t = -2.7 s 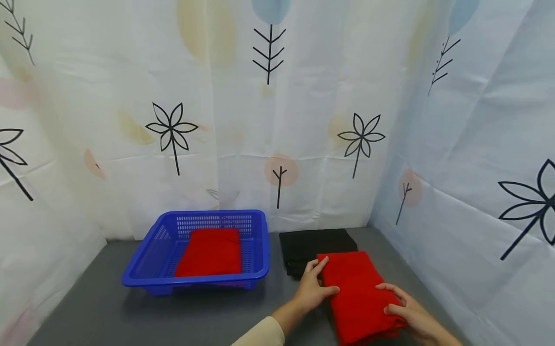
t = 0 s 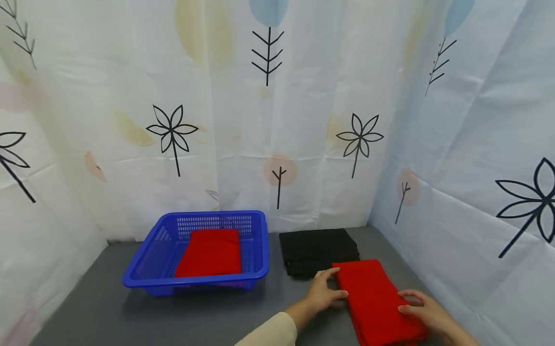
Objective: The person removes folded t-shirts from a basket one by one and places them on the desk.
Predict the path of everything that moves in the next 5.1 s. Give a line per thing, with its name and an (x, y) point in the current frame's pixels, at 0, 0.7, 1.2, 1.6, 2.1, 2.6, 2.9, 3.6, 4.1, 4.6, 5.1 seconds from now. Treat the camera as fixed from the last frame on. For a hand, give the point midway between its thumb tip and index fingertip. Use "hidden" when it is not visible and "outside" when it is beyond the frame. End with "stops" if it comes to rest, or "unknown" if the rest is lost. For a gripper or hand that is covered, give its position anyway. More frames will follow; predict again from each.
left hand: (343, 282) (304, 229) (248, 210) (208, 219) (195, 232) (193, 240) (196, 242) (198, 244) stops
right hand: (398, 300) (342, 253) (277, 244) (248, 242) (230, 249) (226, 258) (226, 262) stops

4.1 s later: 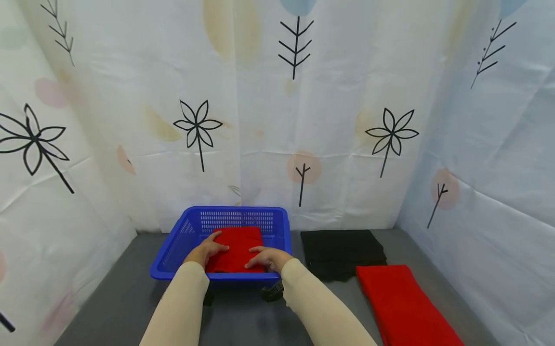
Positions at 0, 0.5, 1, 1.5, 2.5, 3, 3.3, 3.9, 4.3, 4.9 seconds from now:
folded red t-shirt: (235, 251) (236, 252) (236, 251) (235, 247) (238, 245) (244, 249) (246, 252) (251, 260) (261, 267) (273, 285)
left hand: (222, 241) (221, 241) (223, 239) (221, 232) (222, 222) (226, 222) (228, 223) (231, 229) (236, 236) (248, 250)
right hand: (245, 262) (243, 262) (244, 259) (244, 253) (250, 244) (255, 244) (258, 246) (264, 251) (274, 258) (289, 275)

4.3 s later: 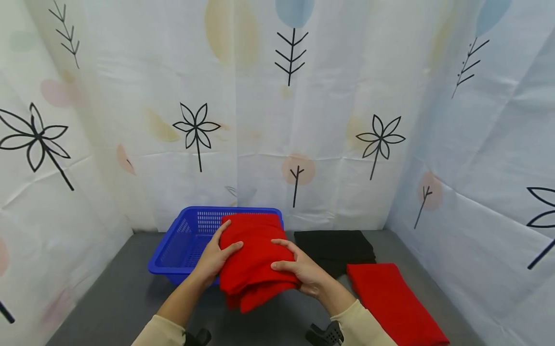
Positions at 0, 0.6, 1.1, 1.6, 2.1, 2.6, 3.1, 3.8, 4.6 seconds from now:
folded red t-shirt: (257, 259) (268, 274) (280, 282) (291, 289) (301, 294) (311, 297) (322, 301) (332, 306) hidden
left hand: (233, 232) (244, 246) (255, 253) (266, 260) (275, 265) (284, 269) (296, 273) (310, 287) unknown
right hand: (269, 253) (283, 268) (294, 277) (306, 284) (316, 289) (327, 292) (339, 299) (348, 309) unknown

